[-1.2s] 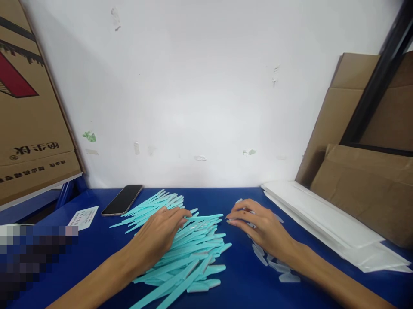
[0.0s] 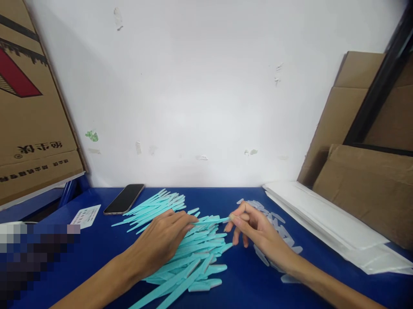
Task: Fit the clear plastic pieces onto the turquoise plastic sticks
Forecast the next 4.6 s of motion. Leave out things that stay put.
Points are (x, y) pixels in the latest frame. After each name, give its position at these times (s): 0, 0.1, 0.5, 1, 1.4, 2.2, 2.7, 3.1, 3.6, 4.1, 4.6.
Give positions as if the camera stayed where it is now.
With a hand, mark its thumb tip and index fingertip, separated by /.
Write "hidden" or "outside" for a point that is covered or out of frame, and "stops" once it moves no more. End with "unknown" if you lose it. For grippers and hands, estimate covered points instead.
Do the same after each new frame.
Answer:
turquoise plastic stick: (205, 222) (204, 223) (206, 228) (194, 206) (173, 199) hidden hidden hidden hidden hidden hidden
clear plastic cap: (232, 220) (230, 221) (231, 227) (215, 202) (187, 192) hidden hidden hidden hidden hidden hidden
turquoise plastic stick: hidden hidden hidden hidden hidden hidden hidden (177, 228) (177, 226) (138, 193) (181, 200)
clear plastic cap: hidden hidden hidden hidden hidden hidden (226, 228) (226, 219) (225, 222) (226, 223) (230, 219)
left hand: (189, 224)/(197, 223) (189, 226)/(199, 223) (183, 230)/(199, 228) (180, 209)/(185, 207) (163, 203)/(166, 204) (179, 223)/(179, 228) (177, 225)/(178, 229) (176, 225)/(177, 227) (177, 225)/(174, 234) (139, 194)/(137, 198) (175, 204)/(177, 206)
right hand: (232, 215)/(233, 222) (231, 218)/(233, 223) (228, 227)/(234, 233) (234, 213)/(227, 208) (239, 210)/(235, 200) (235, 221)/(226, 209) (236, 228)/(219, 234) (244, 221)/(222, 219) (233, 224)/(224, 223) (232, 225)/(222, 225) (235, 220)/(230, 219)

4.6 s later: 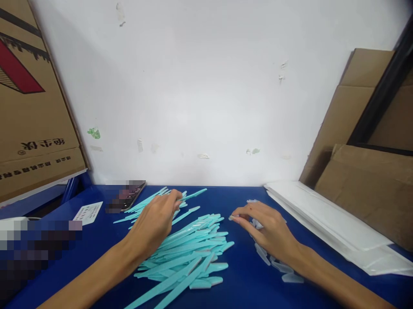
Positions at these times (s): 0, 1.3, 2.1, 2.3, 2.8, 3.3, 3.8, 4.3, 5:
turquoise plastic stick: (184, 198) (201, 229) (176, 194) hidden hidden hidden hidden hidden hidden
clear plastic cap: (232, 218) (224, 230) (191, 189) hidden hidden hidden hidden hidden hidden
clear plastic cap: hidden hidden hidden hidden hidden hidden hidden (238, 217) (231, 226)
left hand: (177, 202)/(179, 205) (198, 228)/(199, 233) (172, 198)/(173, 198) (165, 199)/(165, 203) (167, 204)/(168, 203) (182, 212)/(183, 216) (193, 229)/(193, 229) (190, 224)/(190, 230) (190, 217)/(192, 219)
right hand: (238, 219)/(233, 218) (228, 231)/(222, 229) (237, 212)/(244, 210) (248, 221)/(241, 207) (258, 232)/(238, 212) (246, 209)/(241, 206) (244, 216)/(238, 212) (245, 215)/(244, 221) (243, 223)/(235, 228)

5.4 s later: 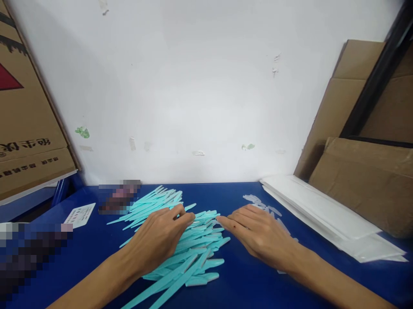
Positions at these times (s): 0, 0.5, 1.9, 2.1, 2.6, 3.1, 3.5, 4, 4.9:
turquoise plastic stick: (191, 221) (191, 218) (190, 224) (196, 227) (200, 242) (187, 214) (159, 200) hidden hidden
clear plastic cap: (218, 222) (220, 219) (220, 222) (219, 224) (216, 239) (205, 209) hidden hidden hidden
left hand: (181, 220)/(191, 224) (186, 219)/(193, 221) (191, 228)/(198, 222) (193, 233)/(201, 229) (200, 244)/(209, 237) (186, 218)/(191, 215) (163, 199)/(164, 201) (185, 220)/(183, 223) (183, 225)/(181, 230)
right hand: (232, 226)/(218, 221) (235, 222)/(222, 218) (233, 224)/(225, 222) (232, 227)/(224, 224) (229, 241)/(221, 243) (230, 217)/(225, 210) (248, 196)/(246, 193) (249, 199)/(246, 203) (249, 198)/(252, 206)

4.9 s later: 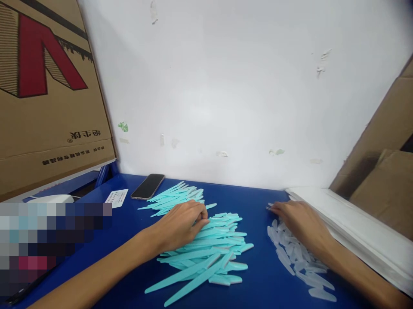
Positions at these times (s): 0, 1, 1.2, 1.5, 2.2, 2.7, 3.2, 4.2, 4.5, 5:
turquoise plastic stick: (204, 222) (212, 215) (215, 217) (219, 224) (221, 231) (186, 194) hidden hidden hidden hidden
clear plastic cap: (270, 208) (244, 216) (246, 220) (241, 227) (241, 233) (199, 191) hidden hidden hidden hidden
turquoise plastic stick: hidden hidden hidden hidden hidden hidden hidden (205, 220) (205, 218) (209, 210)
clear plastic cap: hidden hidden hidden hidden hidden hidden (260, 211) (254, 216) (252, 217) (249, 215)
left hand: (207, 221)/(204, 225) (207, 219)/(220, 216) (205, 219)/(222, 218) (205, 223)/(227, 223) (210, 228)/(233, 228) (187, 197)/(193, 196) (207, 219)/(206, 218) (206, 219)/(205, 225) (205, 216)/(204, 222) (210, 209)/(209, 213)
right hand: (274, 206)/(276, 214) (260, 227)/(240, 217) (256, 229)/(241, 218) (254, 236)/(238, 227) (252, 240)/(240, 229) (267, 213)/(264, 211) (265, 211)/(258, 211) (258, 217)/(252, 219) (259, 218)/(247, 217) (256, 219)/(245, 212)

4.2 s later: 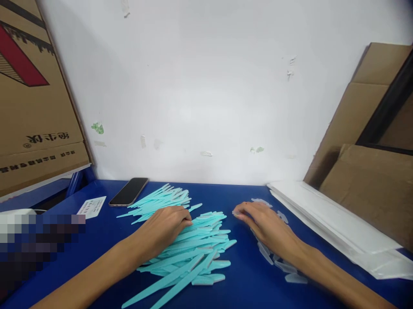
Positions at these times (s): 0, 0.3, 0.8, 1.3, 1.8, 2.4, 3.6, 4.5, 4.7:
turquoise plastic stick: (189, 222) (189, 220) (191, 211) (195, 216) (198, 216) (199, 216) (207, 230) (163, 192) hidden
clear plastic cap: (236, 213) (233, 215) (230, 213) (226, 221) (226, 221) (228, 216) (227, 233) hidden hidden
left hand: (190, 220)/(189, 227) (188, 218)/(188, 224) (192, 210)/(192, 214) (195, 215)/(197, 211) (197, 217)/(200, 213) (197, 217)/(201, 212) (203, 232)/(208, 227) (164, 192)/(163, 193) (164, 193)/(163, 194)
right hand: (239, 214)/(234, 217) (240, 214)/(229, 214) (236, 216)/(227, 211) (227, 223)/(222, 220) (230, 221)/(225, 218) (233, 219)/(227, 215) (225, 236)/(219, 234) (241, 215)/(232, 205) (251, 209)/(245, 204)

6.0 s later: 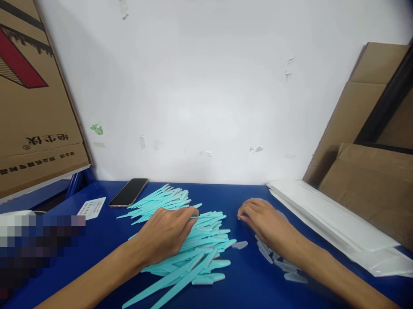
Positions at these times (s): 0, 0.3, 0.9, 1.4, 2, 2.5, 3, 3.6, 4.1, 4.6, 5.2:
turquoise plastic stick: (192, 217) (192, 217) (193, 219) (196, 221) (202, 231) (206, 242) (207, 246) (163, 191) hidden hidden hidden
clear plastic cap: (239, 245) (239, 246) (239, 234) (235, 224) (227, 231) (224, 244) (221, 248) hidden hidden hidden hidden
turquoise plastic stick: hidden hidden hidden hidden hidden hidden hidden hidden hidden (188, 222) (192, 211)
left hand: (193, 220)/(195, 219) (193, 220)/(196, 220) (195, 220)/(197, 220) (195, 224)/(199, 222) (197, 231)/(202, 234) (204, 245)/(209, 246) (209, 249)/(215, 248) (167, 194)/(166, 197) (173, 200)/(174, 201) (190, 221)/(190, 227) (186, 212)/(185, 217)
right hand: (241, 216)/(239, 221) (237, 251)/(237, 244) (238, 233)/(242, 234) (237, 225)/(230, 219) (235, 237)/(229, 230) (231, 249)/(225, 244) (232, 254)/(224, 251) (251, 201)/(248, 192) (252, 203)/(248, 201) unknown

